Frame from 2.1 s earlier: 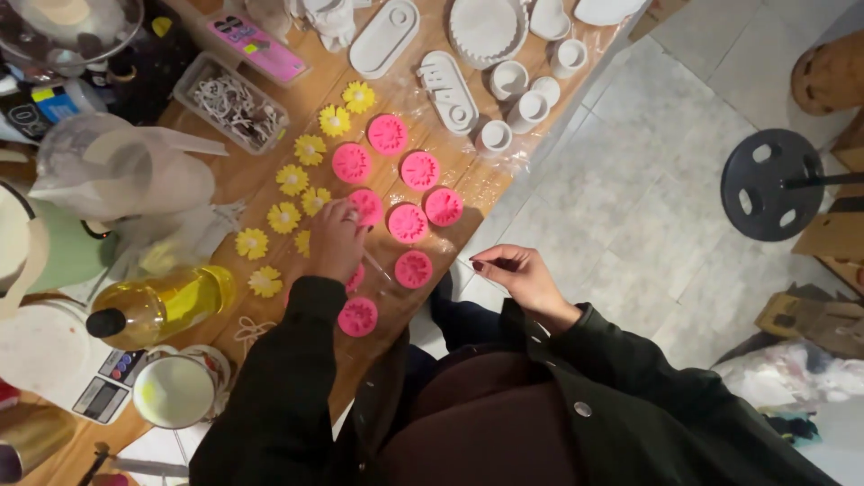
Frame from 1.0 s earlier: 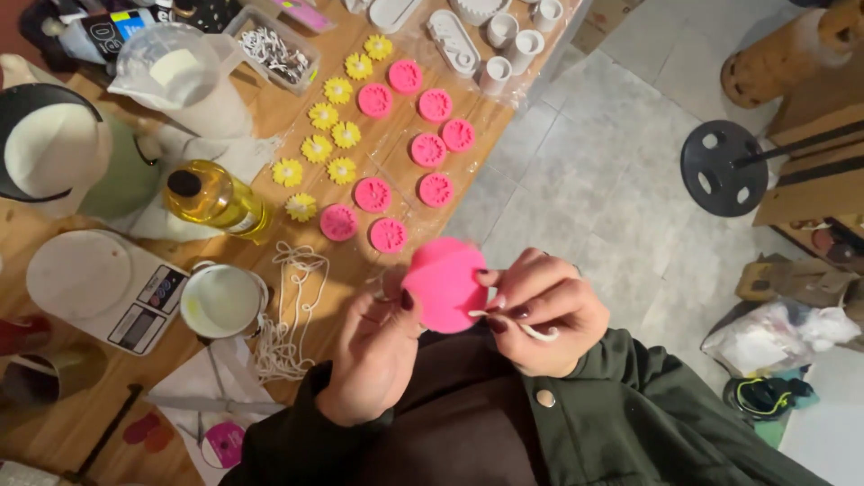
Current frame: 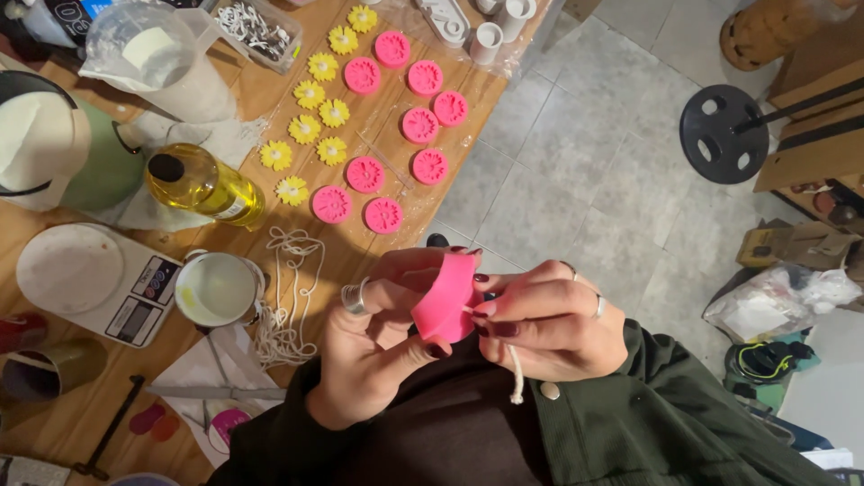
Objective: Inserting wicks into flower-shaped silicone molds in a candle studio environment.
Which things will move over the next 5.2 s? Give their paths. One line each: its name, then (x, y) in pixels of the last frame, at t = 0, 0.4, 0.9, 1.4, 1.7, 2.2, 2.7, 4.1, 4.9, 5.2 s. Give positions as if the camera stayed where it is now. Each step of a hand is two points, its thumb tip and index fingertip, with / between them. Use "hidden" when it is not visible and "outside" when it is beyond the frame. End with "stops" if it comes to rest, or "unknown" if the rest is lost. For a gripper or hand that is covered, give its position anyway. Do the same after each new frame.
pink silicone flower mold: (447, 298) (445, 296) (427, 265) (432, 257) (432, 256) (375, 253) (253, 332) outside outside outside
short white wick: (513, 356) (509, 330) hidden hidden hidden (421, 247) hidden outside outside outside
black wick trimmer scissors: (113, 425) (113, 425) (113, 425) (113, 425) (113, 425) (113, 425) (113, 425) outside outside (243, 460)
left hand: (441, 349)/(434, 308) (474, 374)/(439, 293) (468, 297)/(411, 263) (468, 289)/(404, 221) (459, 284)/(404, 224) (421, 281)/(358, 204) (277, 334)/(240, 310) outside outside outside
right hand: (473, 337)/(502, 322) (471, 321)/(493, 299) (469, 263)/(453, 249) (445, 257)/(428, 242) (450, 262)/(442, 263) (452, 239)/(422, 211) (417, 246)/(409, 241) outside outside outside

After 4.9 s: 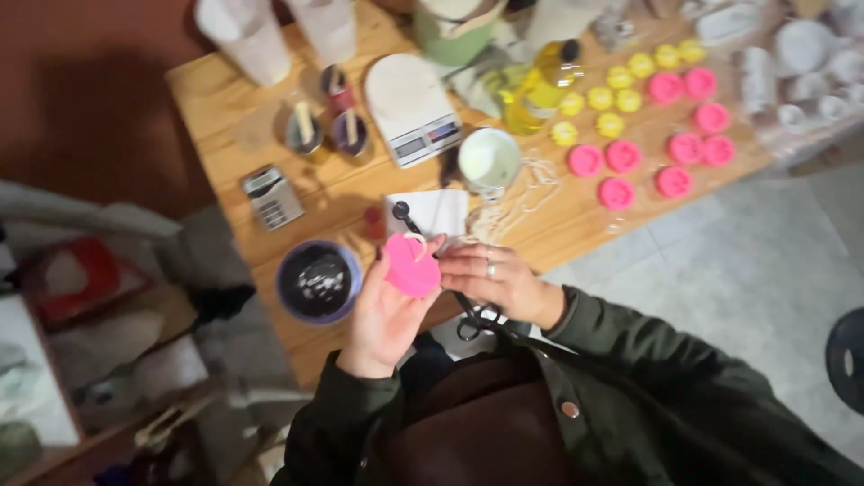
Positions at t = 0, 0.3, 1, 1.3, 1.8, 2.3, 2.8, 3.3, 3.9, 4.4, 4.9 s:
pink silicone flower mold: (412, 266) (520, 264) (712, 278) (705, 236) (695, 227) (683, 229) (682, 231) (681, 229) (679, 230) (677, 234) (598, 231)
short white wick: (419, 243) (515, 252) (749, 272) (745, 253) (738, 225) (726, 228) (724, 231) (723, 229) (718, 237) (713, 237) (619, 228)
black wick trimmer scissors: (445, 279) (649, 307) outside outside outside outside (850, 273) (826, 276) (778, 282) (775, 281) (686, 266)
left hand: (380, 253)/(418, 241) (504, 250)/(520, 238) (715, 267)/(710, 249) (720, 216)/(734, 209) (708, 216)/(720, 217) (692, 217)/(705, 217) (691, 218)/(702, 220) (693, 218)/(703, 220) (688, 218)/(702, 217) (687, 225)/(696, 221) (604, 212)/(610, 214)
right hand: (463, 287)/(443, 269) (588, 300)/(583, 287) (730, 333)/(729, 311) (798, 375)/(769, 337) (785, 343)/(763, 318) (801, 340)/(757, 319) (792, 338)/(757, 324) (784, 334)/(753, 323) (757, 336)/(750, 337) (764, 335)/(746, 330) (690, 307)/(681, 303)

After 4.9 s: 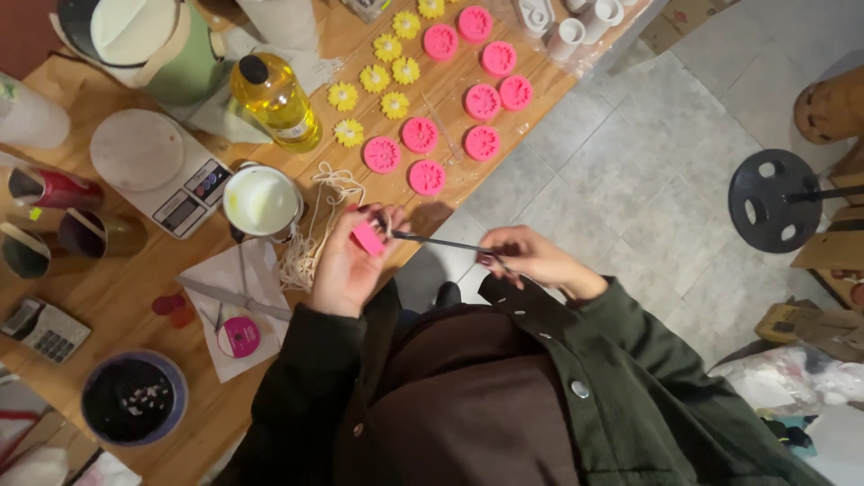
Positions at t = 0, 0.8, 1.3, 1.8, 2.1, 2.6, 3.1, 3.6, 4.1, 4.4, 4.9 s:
pink silicone flower mold: (367, 235) (330, 245) (355, 241) (386, 239) (389, 241) (391, 240) (400, 250) (406, 257) (405, 254) (417, 251) (480, 250)
black wick trimmer scissors: (445, 243) (354, 205) (333, 198) stops
left hand: (361, 215)/(373, 211) (313, 252)/(316, 238) (337, 245)/(342, 228) (367, 243)/(370, 227) (369, 244)/(375, 231) (372, 248)/(372, 231) (399, 263)/(377, 236) (401, 264)/(380, 243) (402, 260)/(381, 242) (416, 263)/(399, 241) (469, 267)/(455, 239)
right hand: (489, 266)/(484, 264) (383, 232)/(388, 219) (396, 207)/(385, 209) (401, 236)/(395, 229) (403, 236)/(398, 231) (409, 233)/(401, 227) (418, 255)/(409, 237) (428, 262)/(420, 238) (424, 254)/(418, 229) (433, 252)/(428, 228) (494, 256)/(488, 231)

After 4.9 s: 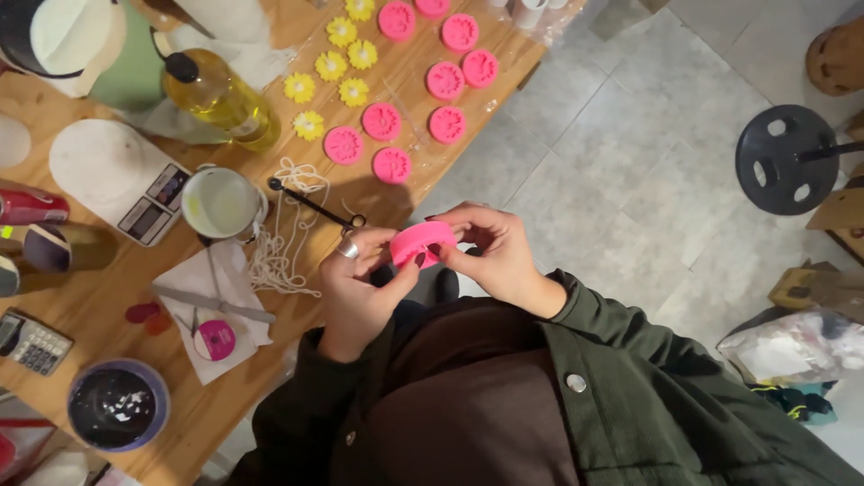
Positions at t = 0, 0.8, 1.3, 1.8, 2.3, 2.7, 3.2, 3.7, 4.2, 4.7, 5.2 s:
pink silicone flower mold: (423, 244) (403, 68) (387, 26) (394, 28) (394, 30) (393, 29) (394, 34) (396, 32) (384, 2) outside (377, 5)
left hand: (414, 262)/(398, 233) (355, 147)/(353, 138) (354, 128)/(350, 119) (399, 57)/(388, 8) (400, 58)/(385, 15) (400, 59)/(390, 23) (400, 58)/(390, 21) (404, 64)/(388, 17) (388, 34)/(377, 4) (370, 22)/outside (374, 36)/(368, 2)
right hand: (441, 249)/(433, 222) (420, 67)/(417, 54) (405, 1)/outside (412, 39)/(407, 30) (410, 38)/(402, 23) (402, 46)/(399, 32) (404, 42)/(404, 33) (407, 40)/(405, 29) (449, 33)/(440, 26) (402, 14)/(395, 1) (404, 20)/(391, 23)

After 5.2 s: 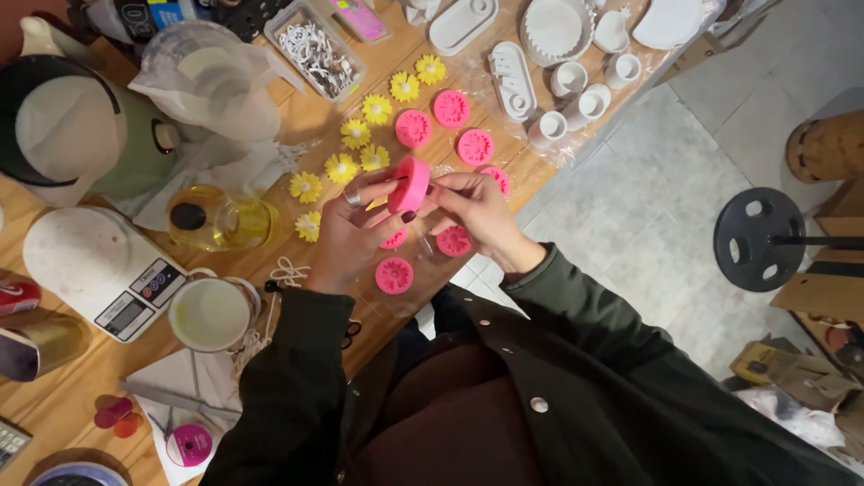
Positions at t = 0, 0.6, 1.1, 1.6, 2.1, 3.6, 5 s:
pink silicone flower mold: (409, 186) (420, 197) (418, 198) (424, 202) stops
left hand: (404, 216)/(400, 183) (415, 232)/(416, 193) (419, 230)/(419, 190) (425, 230)/(416, 173) (416, 224)/(417, 201) (417, 231)/(411, 201) (415, 229)/(409, 199)
right hand: (434, 191)/(419, 186) (438, 203)/(421, 189) (443, 197)/(428, 190) (439, 209)/(429, 195) (440, 223)/(451, 187) (442, 221)/(443, 208) (437, 223)/(440, 209)

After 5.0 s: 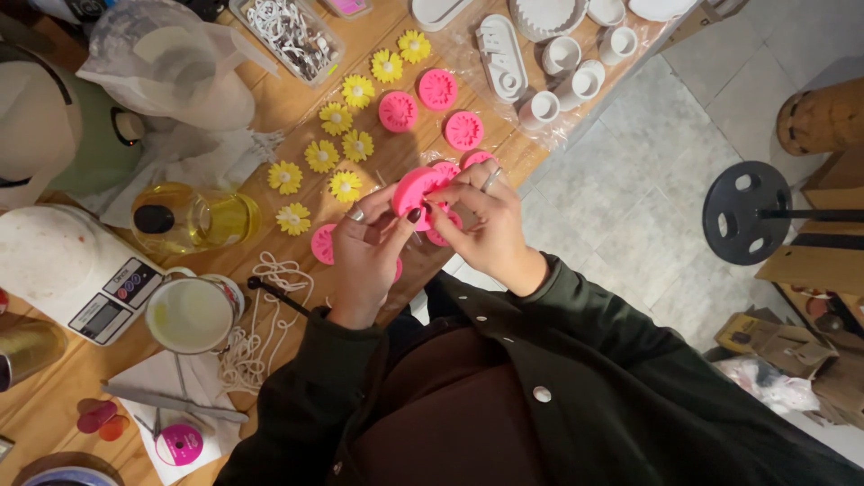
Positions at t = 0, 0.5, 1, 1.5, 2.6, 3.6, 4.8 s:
pink silicone flower mold: (423, 196) (418, 193) (405, 165) (398, 152) (392, 151) (405, 168) hidden
left hand: (410, 217)/(403, 185) (407, 211)/(400, 182) (395, 173)/(387, 157) (381, 172)/(377, 156) (390, 170)/(384, 163) (404, 186)/(396, 177) (403, 188)/(398, 179)
right hand: (433, 210)/(435, 197) (436, 202)/(436, 193) (423, 157)/(416, 147) (408, 142)/(406, 132) (402, 153)/(398, 144) (421, 176)/(424, 163) (407, 183)/(402, 175)

